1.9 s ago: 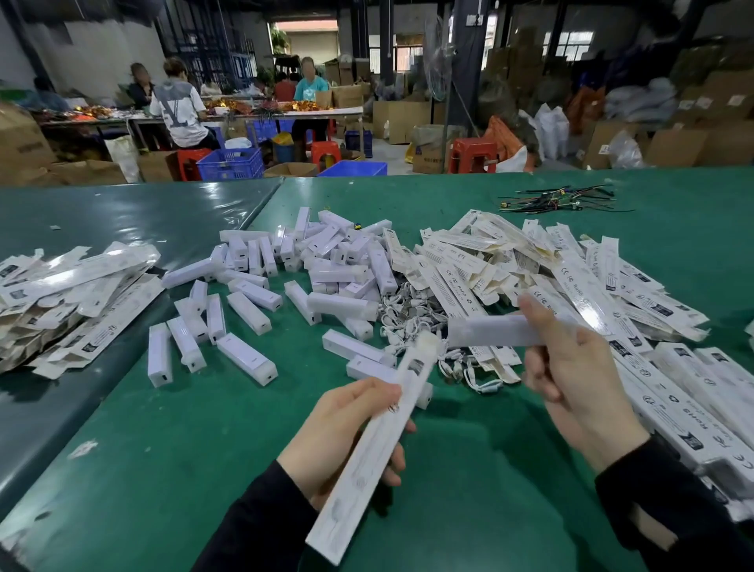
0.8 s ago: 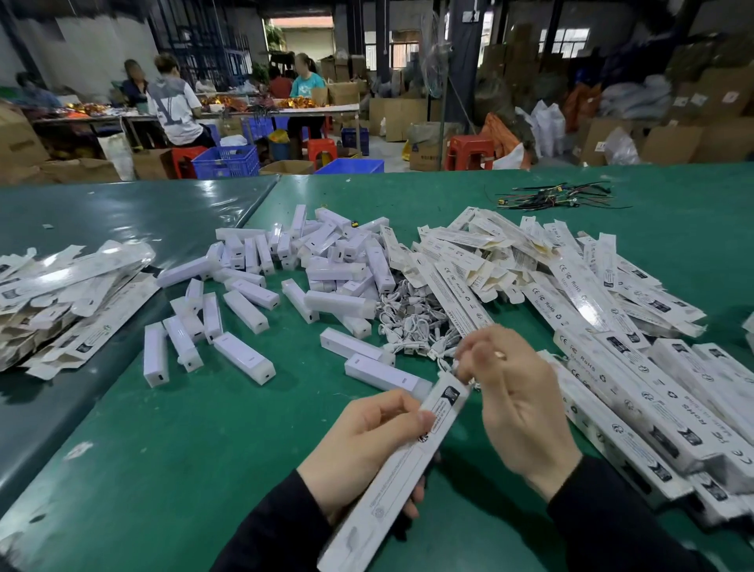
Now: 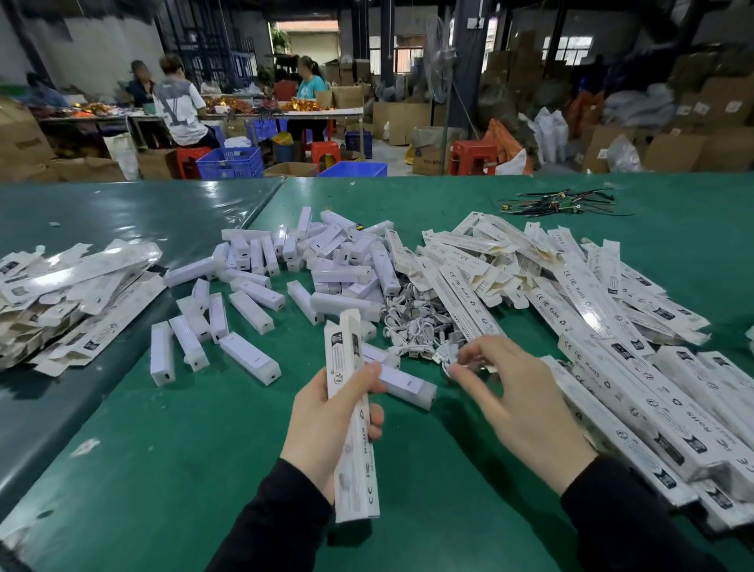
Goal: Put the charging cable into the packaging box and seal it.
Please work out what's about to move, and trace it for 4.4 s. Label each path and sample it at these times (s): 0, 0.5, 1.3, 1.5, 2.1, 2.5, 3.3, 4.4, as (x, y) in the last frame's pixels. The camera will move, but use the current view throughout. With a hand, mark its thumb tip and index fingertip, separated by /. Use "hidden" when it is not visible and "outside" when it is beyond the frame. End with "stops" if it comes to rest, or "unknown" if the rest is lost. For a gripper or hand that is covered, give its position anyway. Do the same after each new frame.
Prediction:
long white printed packaging box: (351, 422) (363, 434) (379, 478) (382, 480) (381, 473) (396, 464) (406, 477) (420, 477)
coiled white charging cable: (478, 370) (428, 418) (461, 353) (454, 370) hidden hidden hidden hidden
left hand: (380, 364)/(375, 370) (416, 412)/(401, 395) (453, 469)/(438, 439) (449, 470)/(439, 441) (450, 461)/(443, 429) (439, 416)/(435, 356) (447, 418)/(435, 393) (453, 420)/(425, 386)
right hand: (447, 370)/(452, 372) (400, 432)/(406, 365) (466, 368)/(459, 340) (454, 379)/(448, 366) (442, 366)/(426, 390) (434, 371)/(424, 365) (441, 360)/(425, 360) (428, 379)/(419, 375)

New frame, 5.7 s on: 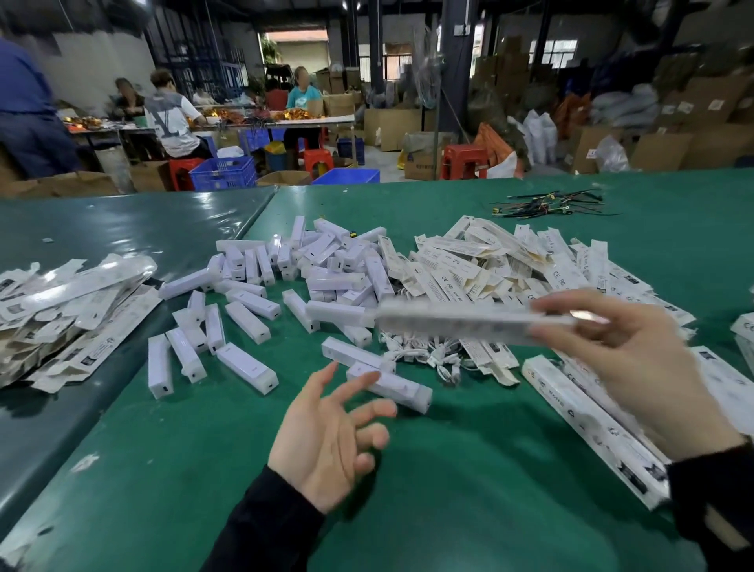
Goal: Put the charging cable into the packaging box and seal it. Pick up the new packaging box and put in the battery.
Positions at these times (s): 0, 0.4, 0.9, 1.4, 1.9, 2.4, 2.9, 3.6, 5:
long white printed packaging box: (483, 323) (641, 349) (646, 359) stops
long white printed packaging box: (455, 302) (455, 302) (459, 314) (357, 351) (377, 395) (429, 435) (416, 447) (435, 478) (347, 411)
left hand: (349, 365)/(394, 377) (328, 364)/(366, 371) (345, 366)/(378, 378) (356, 344)/(384, 344) (385, 396)/(394, 382) (434, 434)/(448, 407) (432, 422)/(405, 340) (432, 436)/(429, 387) (351, 357)/(419, 367)
right hand: (541, 332)/(533, 303) (666, 375)/(656, 369) (474, 343)/(493, 313) (385, 412)/(378, 385) (408, 385)/(394, 399) (435, 372)/(414, 340) (418, 388)/(423, 343) (416, 382)/(416, 366) (427, 368)/(400, 383)

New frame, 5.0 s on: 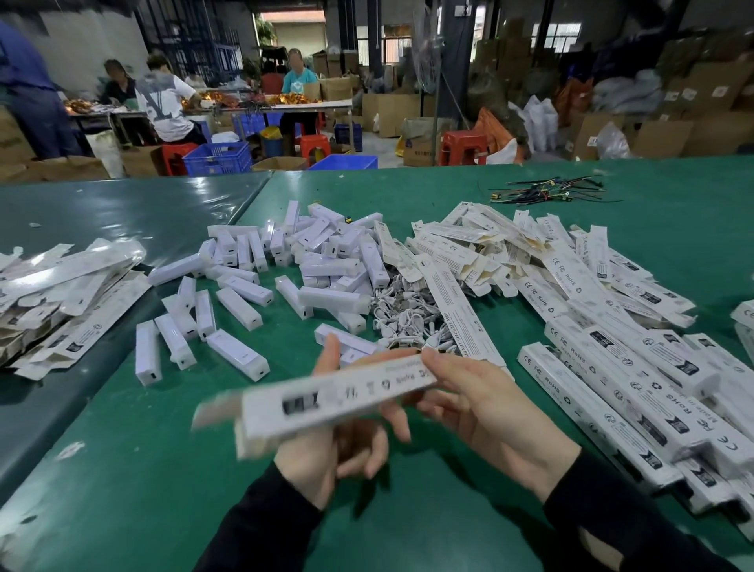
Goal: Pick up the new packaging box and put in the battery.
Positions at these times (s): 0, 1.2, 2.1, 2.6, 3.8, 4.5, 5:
long white printed packaging box: (336, 399) (341, 439) (356, 452) (360, 454) (349, 447) (361, 443) (386, 457)
white rectangular battery: (368, 363) (406, 384) (458, 352) (457, 347) (457, 372) (479, 343) (486, 325)
left hand: (342, 344)/(413, 354) (328, 346)/(353, 385) (358, 345)/(399, 390) (392, 378)/(385, 394) (385, 378)/(407, 381) (379, 365)/(428, 378) (421, 411)/(437, 415)
right hand: (421, 355)/(394, 370) (414, 392)/(416, 366) (450, 335)/(427, 328) (459, 331)/(438, 316) (451, 345)/(453, 318) (492, 312)/(489, 305) (519, 291)/(496, 286)

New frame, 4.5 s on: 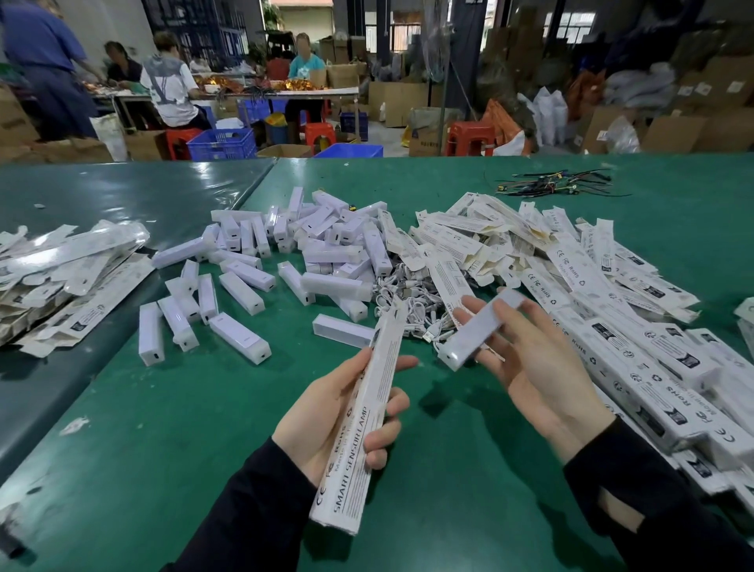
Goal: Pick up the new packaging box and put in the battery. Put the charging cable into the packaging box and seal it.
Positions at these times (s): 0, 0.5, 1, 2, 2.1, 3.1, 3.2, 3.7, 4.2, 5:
long white printed packaging box: (360, 425) (385, 438) (370, 450) (385, 472) (381, 468) (362, 435) (359, 433) (351, 432) (352, 433) (368, 470)
white rectangular battery: (481, 329) (489, 311) (486, 312) (464, 330) (453, 336) hidden hidden hidden hidden hidden
coiled white charging cable: hidden hidden hidden hidden hidden (441, 327) (431, 335) (395, 372) (405, 369) (441, 379)
coiled white charging cable: hidden hidden hidden hidden hidden (418, 341) (394, 377) stops
left hand: (381, 349)/(429, 364) (421, 394)/(436, 399) (401, 350)/(430, 381) (439, 399)/(446, 391) (437, 394)/(450, 391) (415, 381)/(396, 369) (399, 366)/(390, 366) (394, 378)/(388, 365) (400, 378)/(395, 367) (445, 452)/(443, 436)
right hand: (495, 300)/(491, 294) (523, 280)/(500, 274) (505, 288)/(502, 281) (469, 307)/(473, 285) (456, 318)/(464, 291) (440, 341)/(448, 348) (423, 352)/(430, 357) (392, 396)/(401, 385) (405, 380)/(403, 349) (436, 365)/(436, 371)

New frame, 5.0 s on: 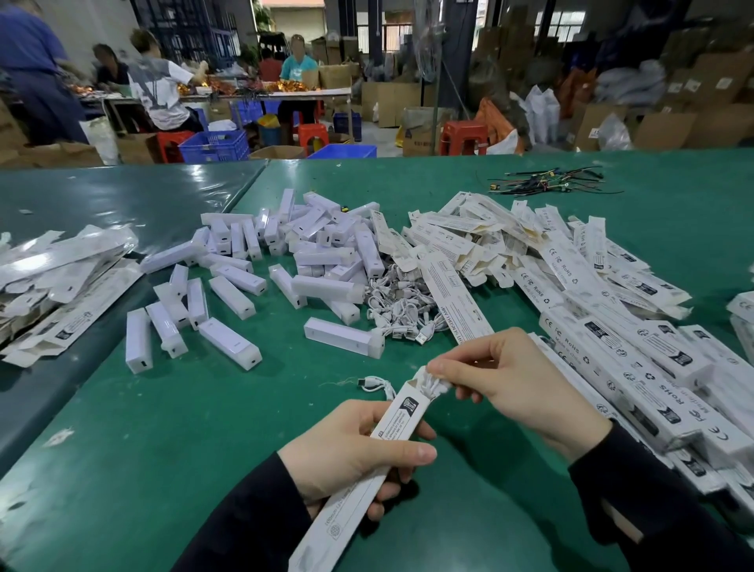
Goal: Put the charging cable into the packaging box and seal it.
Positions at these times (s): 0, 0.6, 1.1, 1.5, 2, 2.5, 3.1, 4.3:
long white printed packaging box: (359, 478) (365, 481) (366, 474) (370, 463) (374, 463) (373, 468) (372, 466) (347, 453)
left hand: (437, 458)/(435, 441) (441, 457)/(437, 442) (438, 411)/(433, 394) (420, 392)/(421, 358) (426, 398)/(420, 382) (418, 389)/(421, 386) (428, 388)/(395, 370) (394, 371)/(386, 367)
right hand: (427, 368)/(428, 374) (411, 383)/(414, 390) (399, 380)/(394, 393) (422, 354)/(406, 357) (416, 374)/(407, 359) (415, 377)/(415, 360) (408, 364)/(394, 362) (393, 370)/(371, 361)

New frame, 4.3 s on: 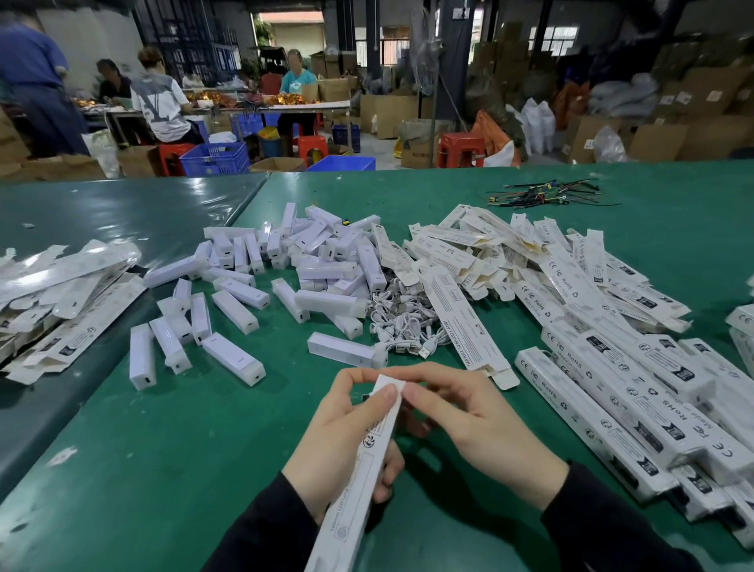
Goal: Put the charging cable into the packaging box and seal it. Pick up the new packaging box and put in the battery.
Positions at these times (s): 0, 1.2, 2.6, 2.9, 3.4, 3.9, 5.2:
long white printed packaging box: (357, 476) hidden (678, 340) stops
long white printed packaging box: (463, 322) (463, 322) (367, 398) (376, 410) (420, 451) (430, 467) (421, 476)

